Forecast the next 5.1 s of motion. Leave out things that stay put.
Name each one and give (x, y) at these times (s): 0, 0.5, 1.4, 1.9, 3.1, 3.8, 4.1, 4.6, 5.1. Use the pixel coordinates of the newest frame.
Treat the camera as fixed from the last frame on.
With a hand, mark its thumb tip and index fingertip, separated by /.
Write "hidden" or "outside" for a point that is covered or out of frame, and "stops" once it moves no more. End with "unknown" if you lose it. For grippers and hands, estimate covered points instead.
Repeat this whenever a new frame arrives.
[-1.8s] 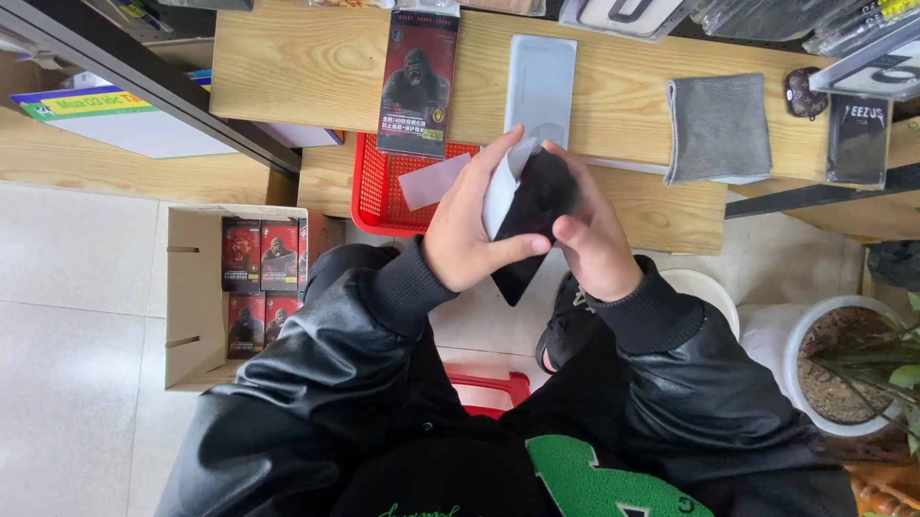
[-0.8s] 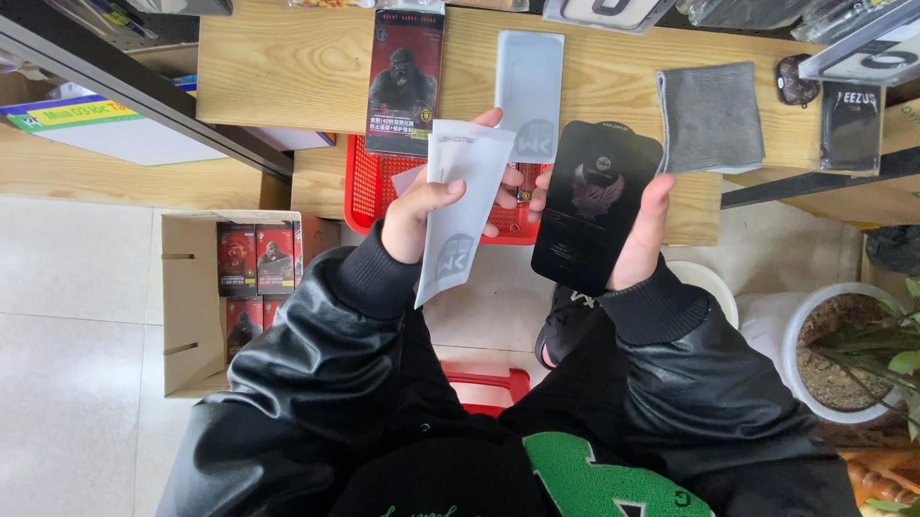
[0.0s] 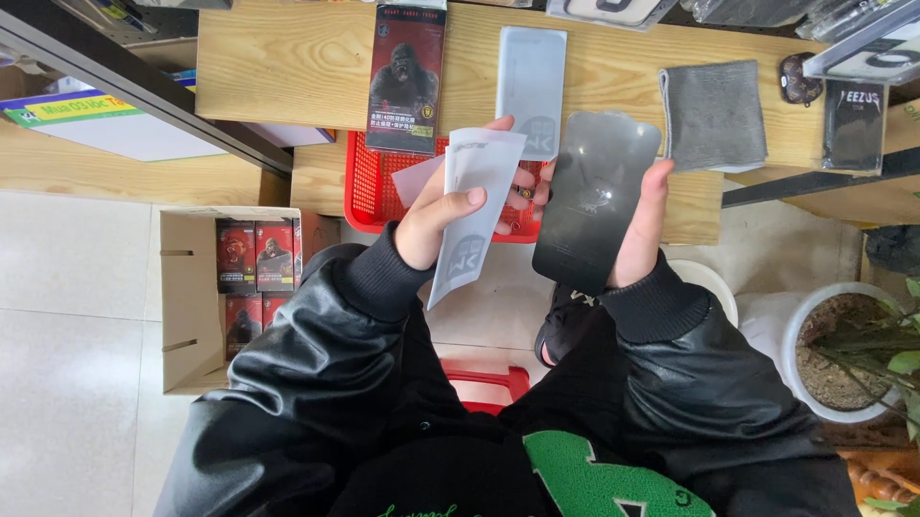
black glass screen protector: (595, 201) (592, 201) (593, 204) (583, 204) (637, 161) (615, 163) (604, 172) (543, 168) (520, 179)
white translucent protector sleeve: (473, 210) (465, 204) (466, 199) (481, 207) (490, 222) (497, 200) (499, 207) (495, 244) (503, 241)
left hand: (485, 199)/(509, 123) (470, 167)/(493, 116) (458, 150)/(485, 116) (480, 155)/(507, 126) (505, 187)/(507, 185) (509, 193)/(516, 188) (517, 199)/(524, 196) (521, 200)/(521, 197) (516, 183)/(515, 182)
right hand: (661, 167)/(553, 163) (671, 168)/(557, 166) (665, 186)/(553, 167) (623, 213)/(552, 159) (729, 143)/(689, 101) (691, 133)/(667, 116) (652, 138)/(672, 119) (546, 191)/(587, 122) (520, 214)/(533, 159)

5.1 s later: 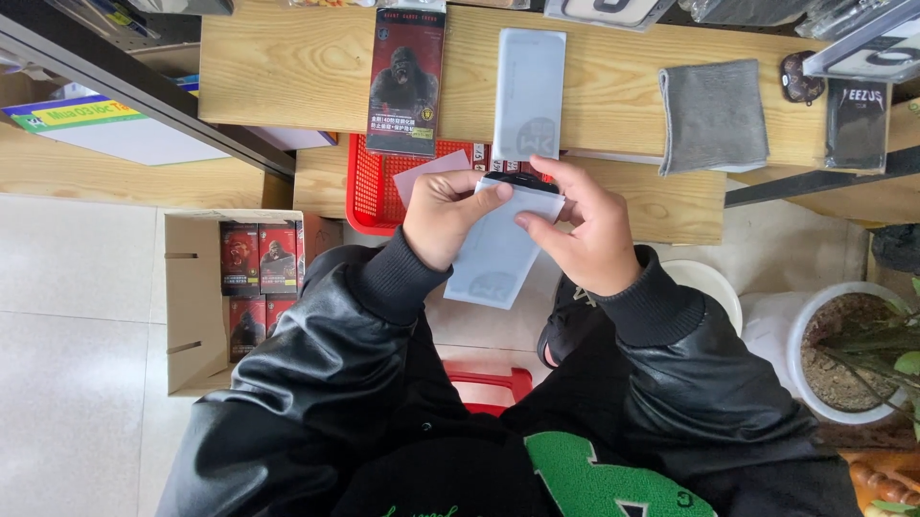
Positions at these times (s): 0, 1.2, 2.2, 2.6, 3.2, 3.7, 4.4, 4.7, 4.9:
white translucent protector sleeve: (503, 243) (513, 229) (474, 215) (510, 229) (521, 254) (468, 202) (476, 169) (524, 218) (531, 226)
left hand: (516, 186)/(515, 185) (522, 193)/(514, 178) (407, 121)/(430, 126) (496, 178)/(496, 200) (530, 203)/(515, 225) (427, 129)/(442, 157) (472, 139)/(465, 154) (538, 190)/(515, 187) (546, 206)/(521, 199)
right hand: (521, 216)/(532, 161) (535, 199)/(542, 180) (465, 276)/(465, 288) (489, 243)/(479, 232) (560, 180)/(563, 202) (474, 267)/(484, 293) (486, 242)/(487, 281) (527, 184)/(533, 223) (563, 159)/(554, 178)

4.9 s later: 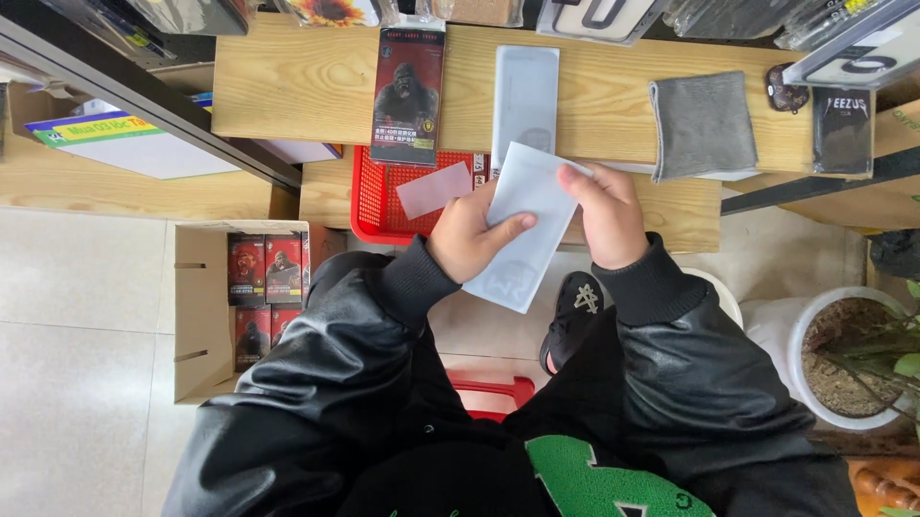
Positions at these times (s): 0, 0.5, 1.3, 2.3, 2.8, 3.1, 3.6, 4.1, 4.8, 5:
white translucent protector sleeve: (526, 227) (414, 106) (408, 91) stops
white translucent protector sleeve: (525, 102) (525, 102) (522, 105) (540, 111) (560, 112) (557, 117) (488, 194) (506, 223) (491, 216) (493, 233)
black glass screen protector: hidden hidden hidden hidden hidden hidden hidden hidden (494, 121) (501, 138)
left hand: (540, 209)/(517, 204) (427, 100)/(399, 85) (449, 98)/(395, 74) (470, 109)/(440, 60) (525, 188)/(518, 171) (502, 160)/(492, 148) (459, 130)/(535, 110) (469, 168)/(566, 187) (447, 160)/(539, 184) (453, 173)/(543, 201)
right hand: (556, 165)/(548, 183) (562, 140)/(561, 144) (512, 145)/(559, 95) (560, 129)/(565, 148) (578, 131)/(578, 144) (576, 137)/(575, 149) (505, 221)/(500, 228) (491, 291)/(500, 301) (528, 234)/(524, 237) (559, 214)/(533, 213)

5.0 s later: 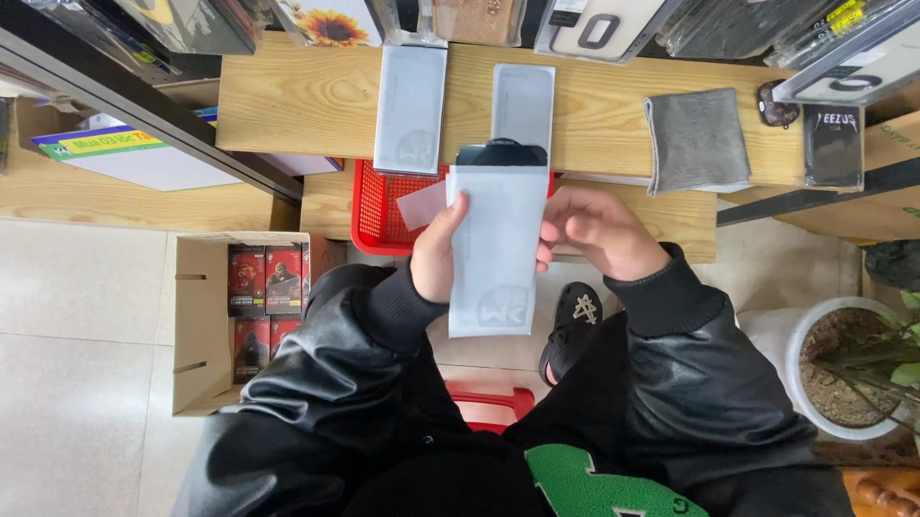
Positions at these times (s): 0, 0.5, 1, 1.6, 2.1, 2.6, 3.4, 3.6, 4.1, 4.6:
white translucent protector sleeve: (496, 250) (531, 299) (537, 310) (534, 311) (511, 289) (512, 288) (497, 248) (492, 241) (450, 211) (456, 214)
black glass screen protector: (502, 155) (556, 214) (573, 219) (646, 191) (530, 274) (519, 282) (496, 251) (491, 246) (457, 215) (462, 220)
left hand: (455, 188)/(544, 216) (510, 232)/(586, 273) (522, 241)/(591, 286) (536, 251)/(596, 298) (506, 218)/(567, 227) (503, 216)/(556, 225) (462, 186)/(506, 179) (458, 177)/(492, 170) (401, 151)/(484, 150) (409, 153)/(486, 155)
right hand: (559, 229)/(533, 227) (599, 220)/(533, 182) (635, 205)/(570, 183) (762, 119)/(700, 117) (596, 182)/(552, 190) (575, 191)/(535, 198) (532, 252)/(518, 180) (518, 274)/(496, 200) (482, 359)/(442, 298) (481, 363)/(441, 317)

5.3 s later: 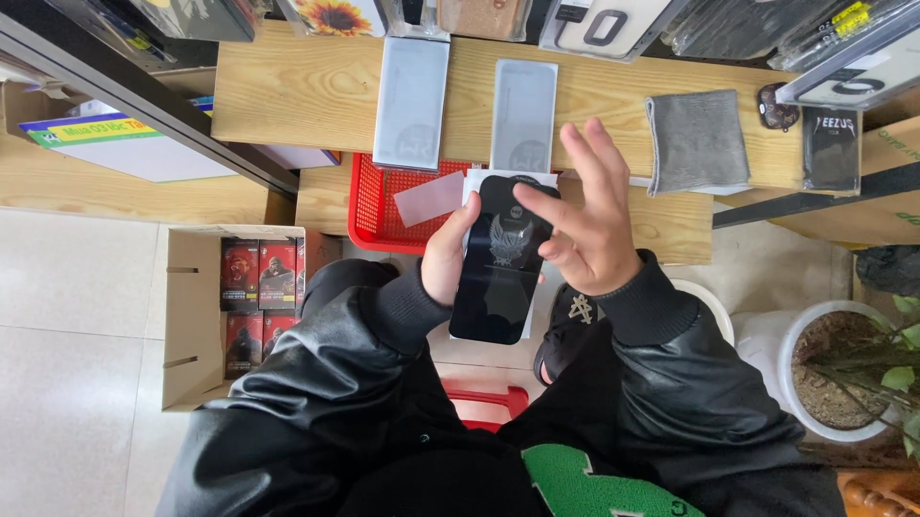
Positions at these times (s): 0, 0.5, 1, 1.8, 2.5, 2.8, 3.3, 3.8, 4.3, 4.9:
white translucent protector sleeve: (505, 253) (472, 225) (488, 241) (473, 226) (491, 248) (504, 259) (503, 254) (496, 241) (493, 236) (434, 189)
black glass screen protector: (503, 258) (480, 228) (491, 244) (480, 227) (496, 250) (508, 267) (504, 261) (499, 245) (498, 240) (438, 189)
left hand: (472, 192)/(522, 198) (426, 155)/(504, 166) (453, 170)/(519, 176) (431, 152)/(509, 163) (463, 168)/(528, 176) (471, 187)/(508, 184) (489, 196)/(510, 181) (460, 184)/(518, 179) (457, 175)/(517, 184) (379, 132)/(456, 121)
right hand: (547, 254)/(515, 192) (488, 340)/(451, 278) (494, 316)/(456, 259) (489, 342)/(449, 274) (492, 303)/(459, 244) (515, 277)/(490, 204) (530, 256)/(518, 174) (542, 237)/(538, 157) (531, 257)/(538, 157) (515, 303)/(488, 219)

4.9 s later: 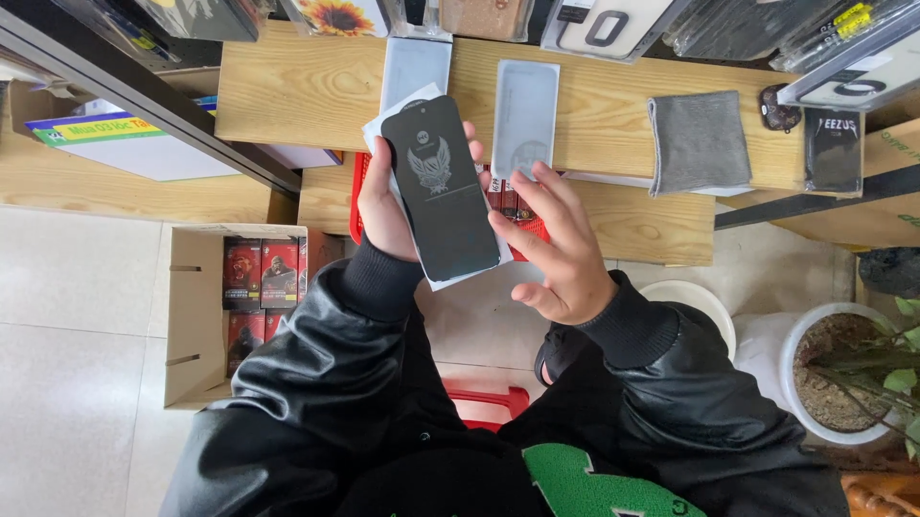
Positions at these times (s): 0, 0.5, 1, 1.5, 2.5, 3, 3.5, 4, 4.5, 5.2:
white translucent protector sleeve: (436, 188) (429, 186) (439, 219) (431, 206) (452, 225) (489, 257) (501, 249) (491, 236) stops
black glass screen protector: (440, 188) (429, 183) (454, 198) (432, 193) (477, 215) (511, 282) (522, 258) (540, 233) (588, 217) (586, 220)
left hand: (381, 132)/(458, 121) (365, 133)/(403, 97) (392, 144)/(423, 104) (361, 139)/(412, 103) (440, 160)/(461, 129) (511, 233)/(528, 165) (549, 273)/(534, 167) (504, 204)/(500, 140) (486, 176)/(509, 179) (492, 178)/(519, 190)
right hand: (516, 302)/(489, 218) (529, 333)/(487, 265) (506, 350)/(461, 288) (535, 330)/(498, 256) (513, 369)/(470, 306) (543, 306)/(503, 245) (553, 248)/(551, 167) (572, 209)/(545, 150) (666, 188)/(542, 183) (654, 187)/(545, 185)

